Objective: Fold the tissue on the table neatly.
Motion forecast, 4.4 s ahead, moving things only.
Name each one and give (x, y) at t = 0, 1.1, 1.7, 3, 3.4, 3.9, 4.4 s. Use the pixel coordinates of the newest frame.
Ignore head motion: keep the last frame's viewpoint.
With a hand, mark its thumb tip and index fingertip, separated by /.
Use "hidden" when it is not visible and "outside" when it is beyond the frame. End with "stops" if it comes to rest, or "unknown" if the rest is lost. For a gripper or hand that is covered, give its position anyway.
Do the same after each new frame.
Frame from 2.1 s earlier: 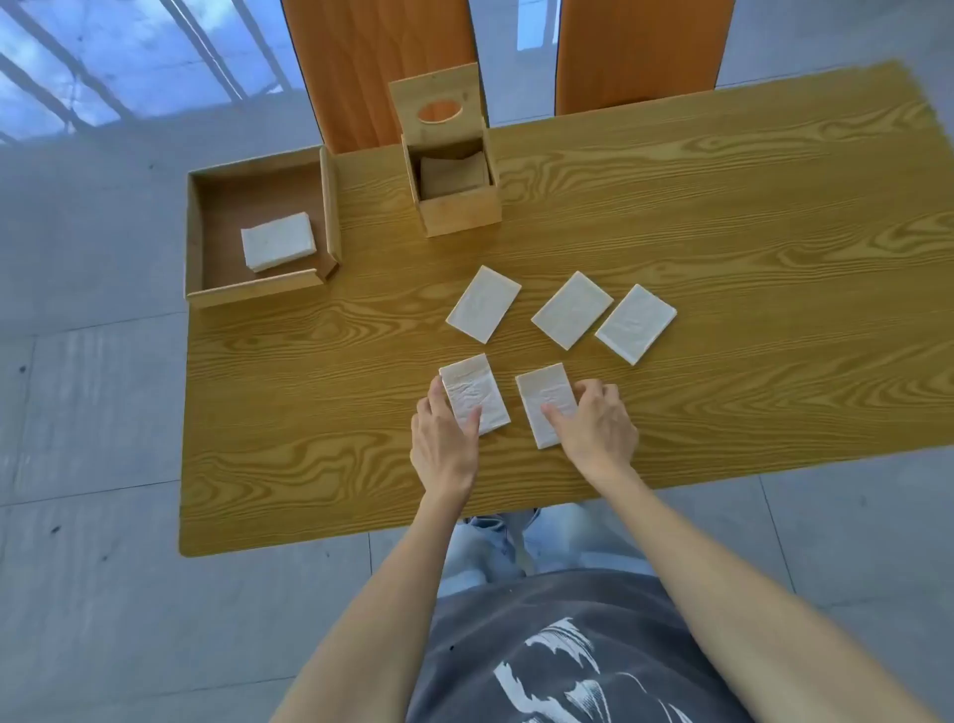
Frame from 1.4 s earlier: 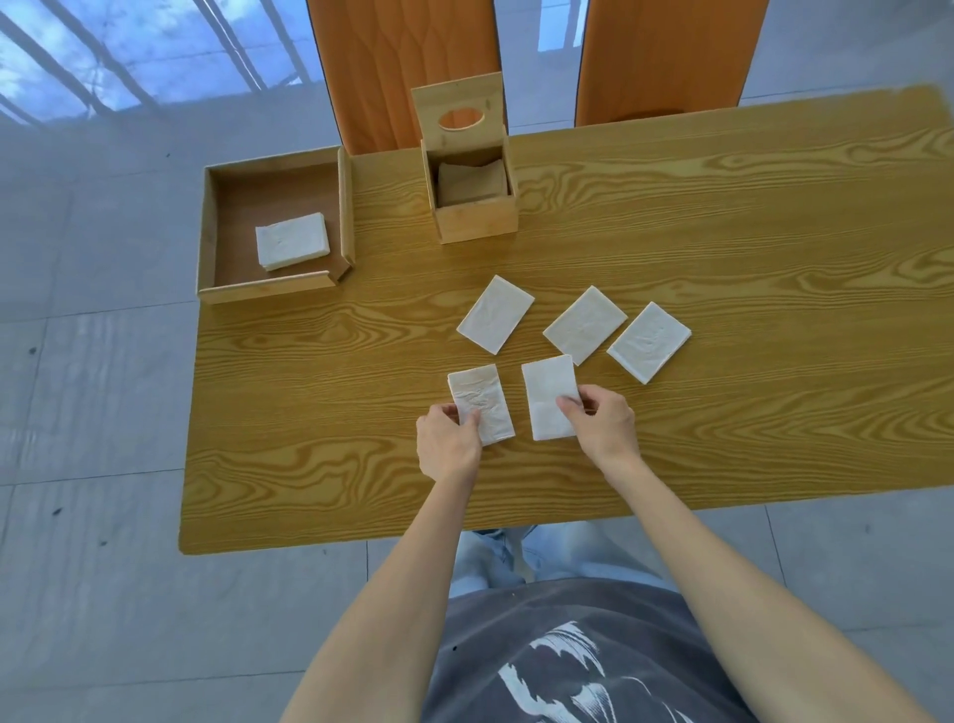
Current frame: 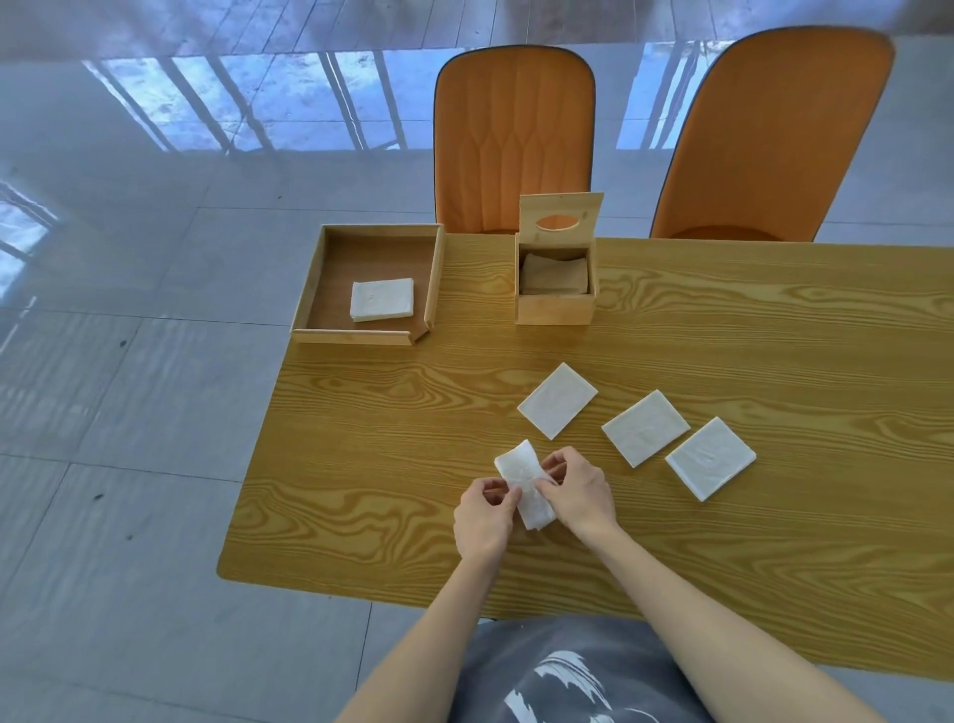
folded white tissue: (523, 486) (492, 455) (495, 456) (527, 476) (534, 468) stops
folded white tissue: (558, 400) (554, 401) (558, 408) (532, 477) (539, 470) stops
folded white tissue: (645, 428) (645, 428) (645, 428) (645, 428) (643, 427) (643, 428) (616, 422)
left hand: (519, 483)/(505, 483) (482, 451)/(474, 449) (473, 449)/(478, 447) (524, 475)/(512, 464) (528, 465)/(516, 455) stops
right hand: (535, 478)/(546, 464) (562, 398)/(594, 388) (576, 397)/(581, 413) (571, 447)/(584, 433) (645, 417)/(675, 397) (648, 423)/(676, 410) (646, 407)/(643, 400)

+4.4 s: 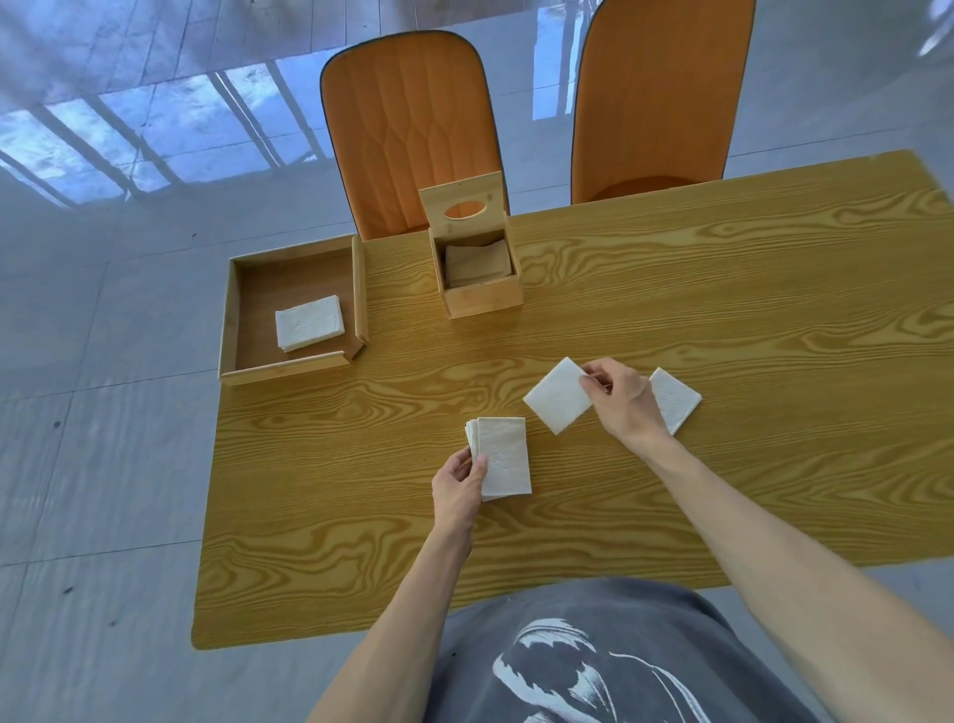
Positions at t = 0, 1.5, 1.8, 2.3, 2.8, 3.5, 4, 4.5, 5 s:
folded white tissue: (498, 458) (506, 458) (521, 455) (526, 454) (524, 455) (526, 453) (527, 449) (508, 411) (511, 428)
folded white tissue: (562, 395) (513, 453) (529, 449) (535, 449) (532, 451) hidden hidden hidden hidden
folded white tissue: (668, 401) (668, 401) (653, 407) (646, 413) (605, 405) (536, 449) (534, 445) (512, 406) hidden
left hand: (486, 454)/(479, 446) (500, 454)/(486, 445) (517, 450)/(503, 441) (523, 451)/(506, 443) (515, 452)/(503, 445) (518, 443)/(509, 442) (526, 453)/(510, 440) (511, 433)/(495, 420) (495, 444)/(490, 416)
right hand: (586, 375)/(583, 368) (611, 390)/(617, 377) (656, 399)/(679, 375) (650, 409)/(687, 394) (623, 390)/(616, 386) (535, 430)/(537, 429) (528, 429)/(537, 405) (518, 438)/(520, 427) (535, 423)/(529, 411)

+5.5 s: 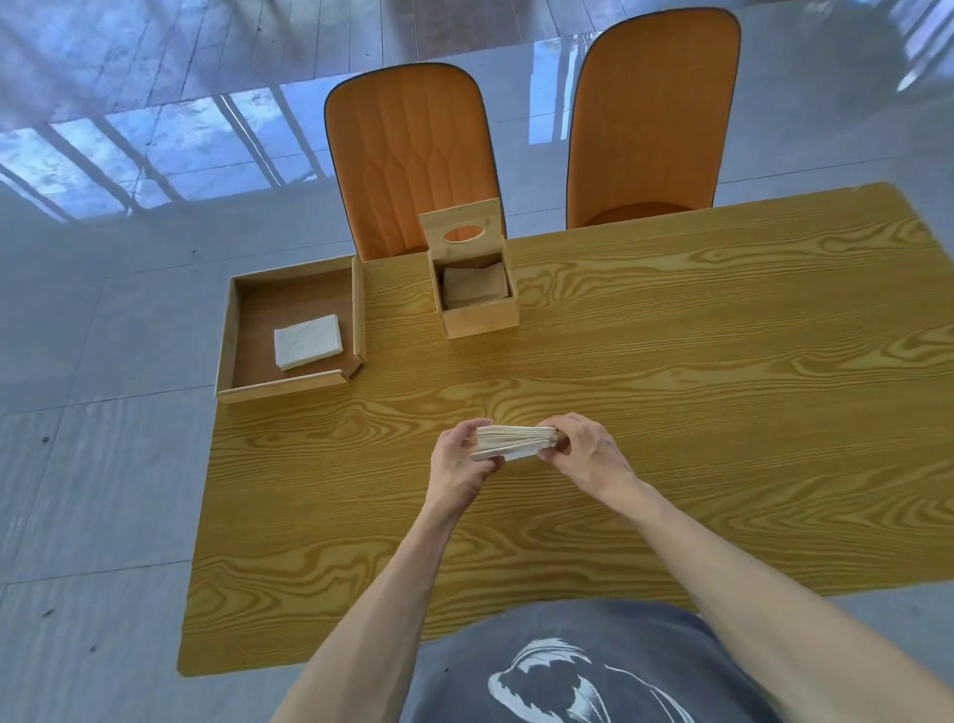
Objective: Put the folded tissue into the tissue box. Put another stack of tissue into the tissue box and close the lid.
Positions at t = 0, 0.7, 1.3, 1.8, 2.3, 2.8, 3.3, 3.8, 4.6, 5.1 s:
folded white tissue: (514, 441) (500, 400) (469, 265) (471, 283) stops
left hand: (501, 462)/(493, 426) (487, 403)/(479, 388) (446, 247)/(437, 247) (448, 264)/(440, 267) (436, 261)/(418, 265) (348, 311)/(348, 317) (265, 322)/(263, 327) (273, 325)/(257, 328) (292, 341)/(287, 339) (283, 349)/(279, 330)
right hand: (542, 451)/(536, 431) (531, 396)/(528, 383) (495, 238)/(503, 248) (492, 256)/(504, 258) (496, 255)/(519, 250) (447, 280)/(450, 284) (334, 303)/(348, 301) (296, 318)/(334, 304) (309, 323)/(337, 304) (315, 332)/(308, 324)

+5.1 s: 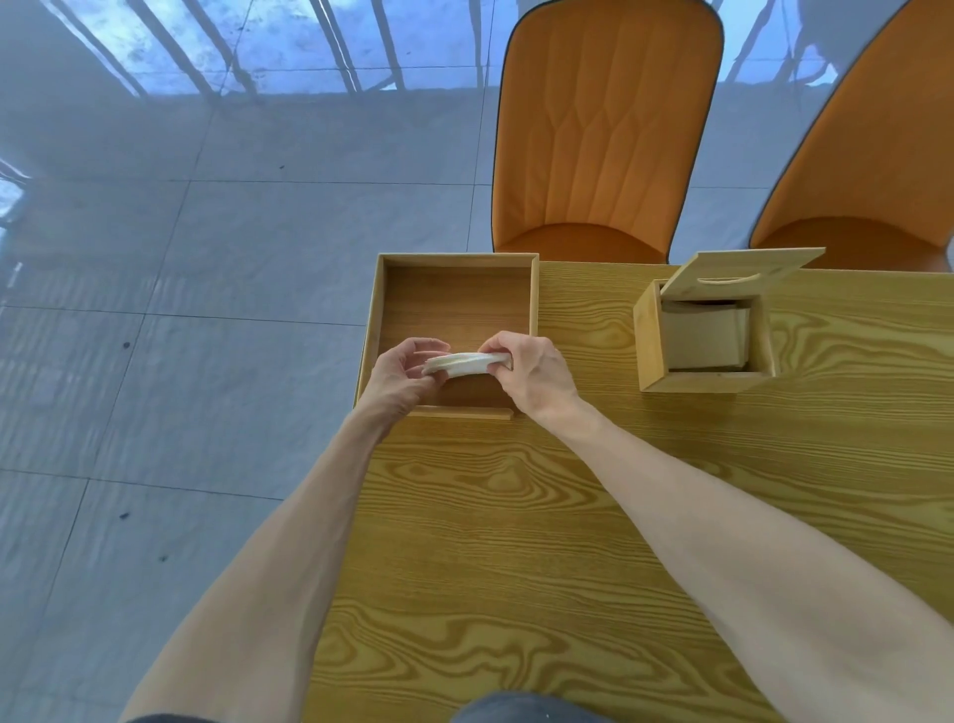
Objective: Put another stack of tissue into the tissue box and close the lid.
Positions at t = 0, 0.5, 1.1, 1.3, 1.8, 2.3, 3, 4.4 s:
stack of white tissues: (467, 364) (500, 359) (726, 379) (759, 367) (735, 342) (726, 335) (759, 337) (759, 337)
wooden tissue box lid: (738, 274) (738, 274) (738, 274) (738, 274) (738, 274) (738, 274) (738, 274) (703, 333)
left hand: (451, 375)/(450, 351) (474, 354)/(464, 348) (683, 361)/(665, 355) (711, 348)/(697, 347) (692, 314)/(670, 320) (678, 318)/(653, 306) (672, 241)/(663, 264) (681, 361)/(650, 359)
right hand: (495, 364)/(485, 350) (531, 352)/(532, 340) (769, 368)/(772, 355) (803, 352)/(807, 341) (774, 321)/(773, 323) (750, 329)/(786, 304) (867, 225)/(815, 250) (768, 356)/(776, 339)

